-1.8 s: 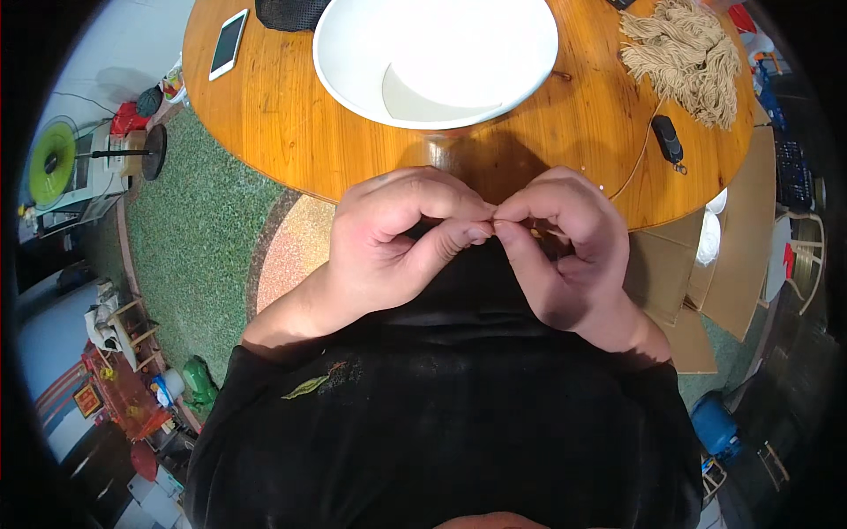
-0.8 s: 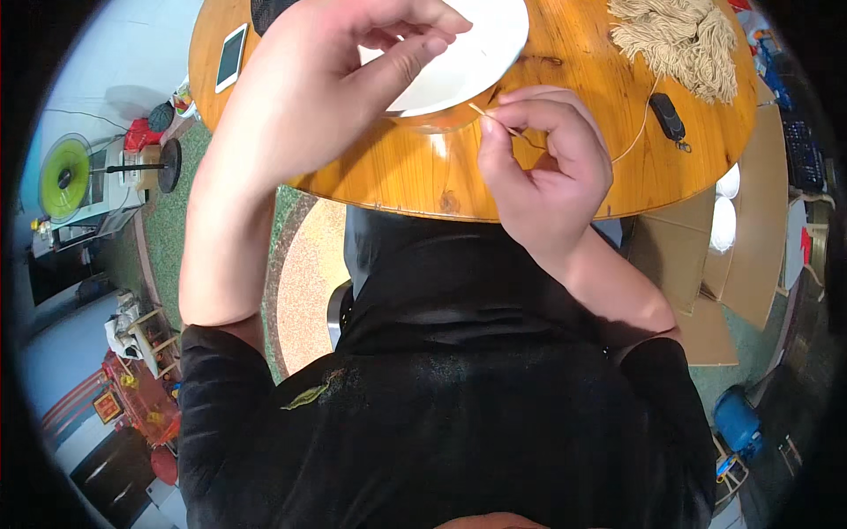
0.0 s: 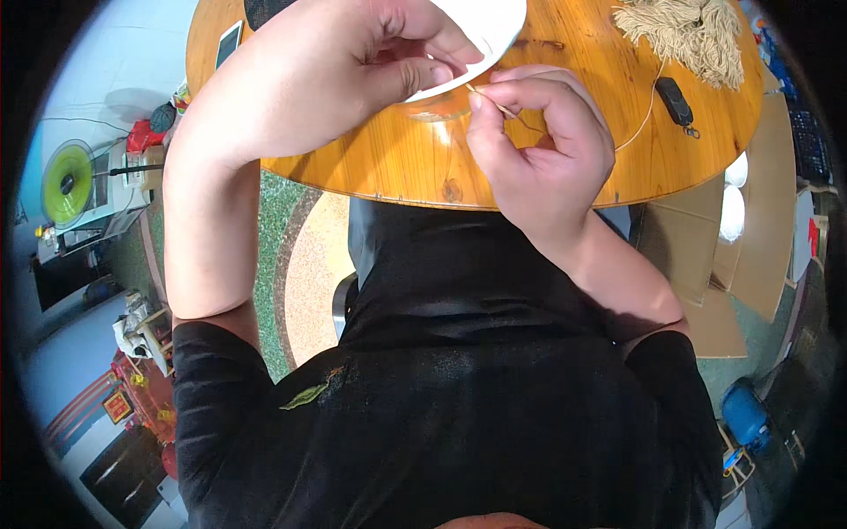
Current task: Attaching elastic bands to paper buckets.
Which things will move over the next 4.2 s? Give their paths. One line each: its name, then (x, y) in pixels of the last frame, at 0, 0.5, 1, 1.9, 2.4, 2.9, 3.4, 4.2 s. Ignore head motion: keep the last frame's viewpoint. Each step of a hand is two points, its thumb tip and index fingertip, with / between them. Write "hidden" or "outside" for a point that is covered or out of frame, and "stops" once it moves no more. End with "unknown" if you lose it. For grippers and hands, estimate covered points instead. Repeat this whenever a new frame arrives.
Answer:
orange paper bucket with white inside: (470, 29) (467, 36) (462, 45) (431, 12) (447, 43) (511, 27) (498, 29) (498, 57)
tan elastic cord: (527, 124) (520, 128) (504, 118) (543, 100) (541, 86) (514, 66) (521, 98) (534, 92)
left hand: (446, 83)/(476, 66) (442, 95)/(456, 89) (434, 80)/(443, 76) (437, 100)/(450, 86) (463, 81)/(486, 43) (492, 94)/(486, 45) (506, 115)/(493, 81) (516, 79)/(510, 60)
right hand: (475, 102)/(496, 98) (472, 104)/(488, 98) (468, 112)/(480, 108) (514, 105)/(511, 86) (499, 97)/(487, 93) (539, 83)/(510, 83) (551, 89)/(527, 74) (540, 73)/(525, 50)

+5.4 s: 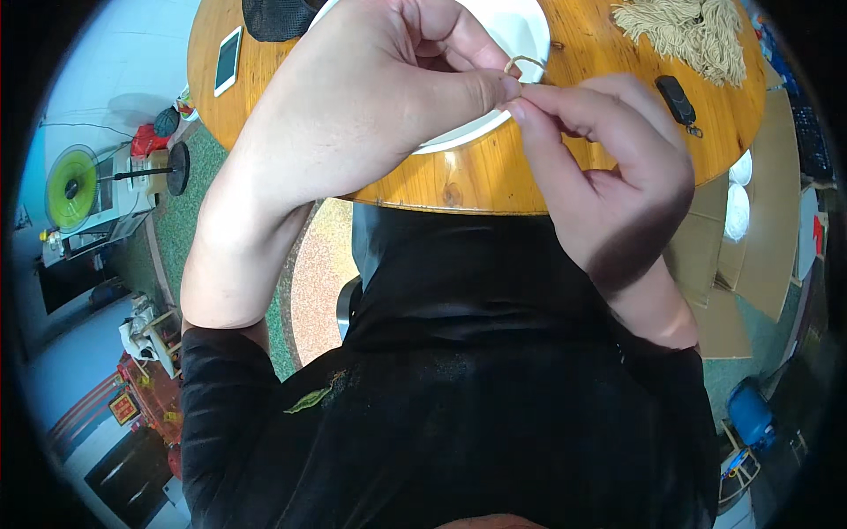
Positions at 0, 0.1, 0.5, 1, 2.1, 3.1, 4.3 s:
orange paper bucket with white inside: (503, 33) (509, 35) (510, 36) (462, 69) (463, 25) (475, 42) (484, 43)
tan elastic cord: (527, 61) (531, 61) (531, 70) (535, 99) (530, 87) (532, 104) (542, 126)
left hand: (505, 104)/(506, 102) (508, 116)/(509, 115) (522, 131)/(522, 123) (519, 86)/(514, 74) (487, 107)/(491, 101) (442, 133)/(464, 111) (519, 102)/(529, 75)
right hand: (534, 110)/(538, 92) (534, 107)/(538, 98) (550, 100)/(538, 94) (560, 106)/(525, 85) (548, 107)/(515, 91) (571, 87)/(545, 86) (510, 143)/(519, 137)

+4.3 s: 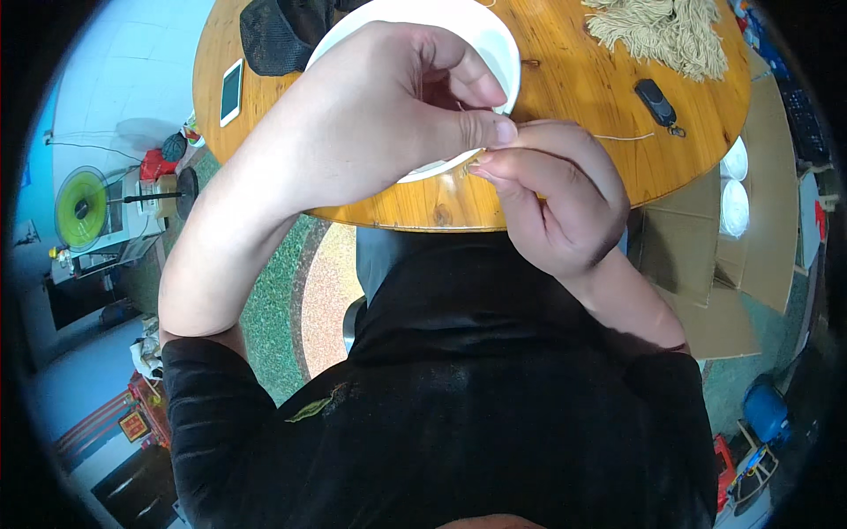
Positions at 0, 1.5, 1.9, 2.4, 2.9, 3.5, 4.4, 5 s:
orange paper bucket with white inside: (450, 73) (494, 56) (439, 92) (461, 94) (520, 91) (513, 94) (452, 82) (477, 70)
tan elastic cord: (510, 145) (506, 97) (509, 107) (543, 111) (565, 131) (555, 141) (561, 145) (563, 141)
left hand: (486, 125)/(496, 98) (477, 107)/(430, 49) (489, 131)/(438, 104) (503, 125)/(530, 60) (521, 158)/(516, 95) (532, 161)/(543, 101) (525, 142)/(529, 129) (480, 119)/(481, 124)
right hand: (481, 164)/(486, 158) (519, 126)/(516, 116) (513, 122)/(504, 114) (535, 127)/(518, 118) (555, 142)/(537, 134) (557, 164)/(542, 152) (534, 155)/(541, 140) (565, 160)/(587, 153)

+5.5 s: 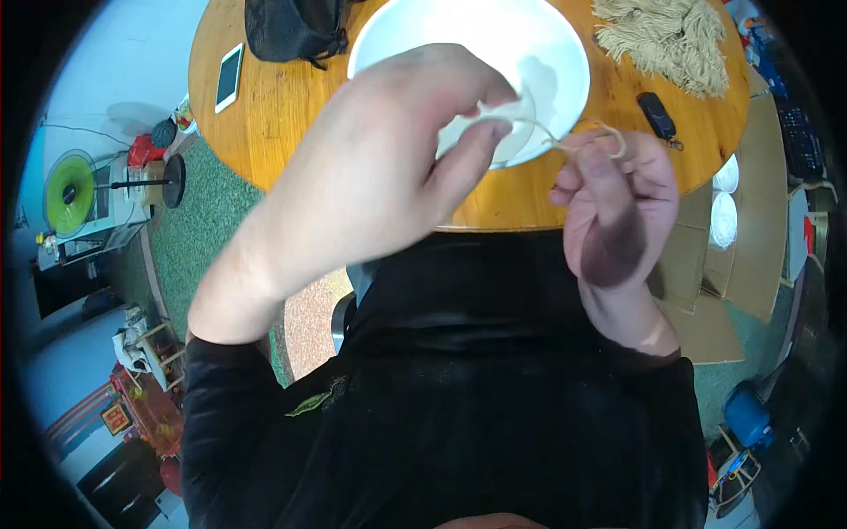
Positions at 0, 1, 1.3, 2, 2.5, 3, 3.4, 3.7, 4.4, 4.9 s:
orange paper bucket with white inside: (476, 63) (485, 68) (465, 111) (432, 105) (416, 70) (402, 116) (373, 90) (366, 96) (345, 96) (373, 83)
tan elastic cord: (549, 135) (561, 164) (515, 152) (479, 110) (485, 148) (474, 52) (479, 5) (455, 1) (444, 53) (474, 61)
left hand: (484, 141)/(501, 105) (456, 179)/(461, 162) (364, 177)/(373, 172) (366, 193)/(325, 143) (462, 217)/(436, 156) (397, 222)/(409, 164) (408, 171)/(395, 141) (367, 149)/(379, 117) (433, 190)/(384, 163) (426, 179)/(409, 164)
right hand: (583, 154)/(600, 145) (654, 152)/(647, 141) (699, 133)/(683, 102) (677, 105)/(660, 75) (604, 100)/(572, 79) (512, 29)/(504, 18) (462, 10)/(449, 8) outside (431, 19)/(401, 7) (466, 31)/(454, 24)

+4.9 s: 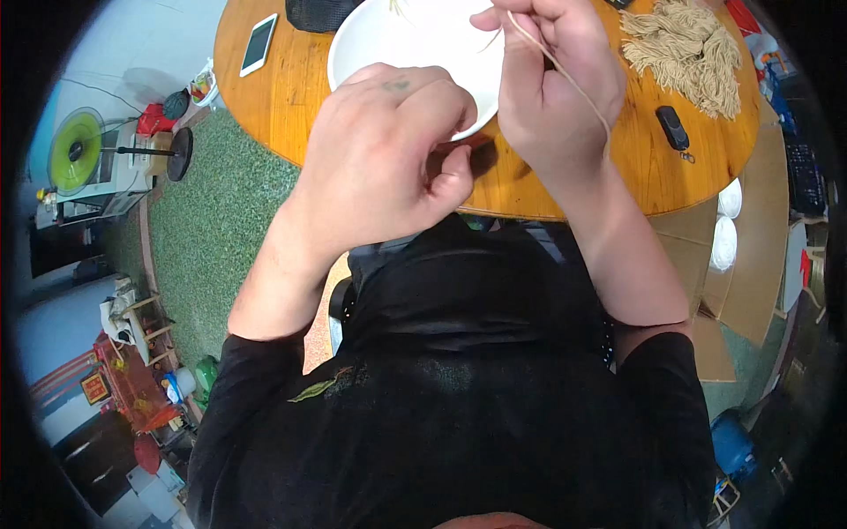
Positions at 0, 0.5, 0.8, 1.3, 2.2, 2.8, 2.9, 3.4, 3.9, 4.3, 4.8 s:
orange paper bucket with white inside: (423, 50) (454, 46) (454, 46) (454, 46) (477, 61) (459, 54) (459, 54) (460, 50) (459, 49) (469, 44) (454, 38)
tan elastic cord: (529, 37) (534, 55) (558, 83) (499, 20) (577, 63) (561, 72) (561, 70) (565, 74) (558, 82) (536, 111) (534, 121)
left hand: (460, 149)/(448, 129) (486, 110)/(468, 7) (519, 77)/(533, 49) (456, 6)/(472, 6) (463, 154)/(493, 100) (477, 128)/(488, 91) (478, 127)/(486, 90) (478, 128)/(489, 91) (475, 136)/(504, 96) (481, 116)/(501, 109) (497, 123)/(507, 116)
right hand: (526, 11)/(517, 3) (576, 65)/(560, 41) (592, 86)/(566, 64) (574, 158)/(613, 151) (534, 154)/(539, 138) (505, 141)/(536, 131) (503, 138)/(536, 129) (504, 137)/(537, 134) (501, 140)/(531, 136) (507, 151)/(531, 141) (510, 154)/(528, 139)

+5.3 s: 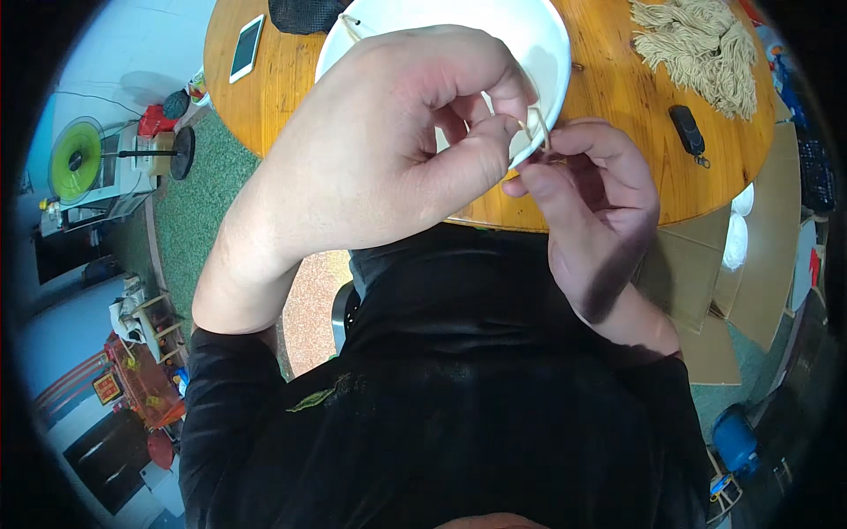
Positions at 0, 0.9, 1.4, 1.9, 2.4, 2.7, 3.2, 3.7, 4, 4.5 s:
orange paper bucket with white inside: (463, 53) (533, 52) (506, 84) (541, 58) (542, 73) (546, 80) (500, 134) (505, 135) (502, 135) (503, 120)
tan elastic cord: (540, 122) (534, 132) (527, 120) (569, 119) (542, 121) (544, 123) (536, 127) (542, 129) (543, 126) (544, 109)
left hand: (491, 133)/(498, 128) (497, 136)/(501, 132) (520, 145)/(531, 130) (544, 149)/(566, 127) (534, 128)/(534, 123) (520, 122)/(525, 119) (516, 111)/(526, 123) (525, 116)/(522, 137) (520, 110)/(518, 130) (533, 97)/(529, 120)
right hand: (533, 169)/(544, 140) (561, 160)/(570, 119) (563, 147)/(556, 136) (571, 143)/(558, 127) (560, 147)/(563, 126) (556, 135)/(562, 117) (559, 143)/(569, 128) (552, 160)/(563, 147) (559, 153)/(565, 143) (555, 133)/(559, 129)

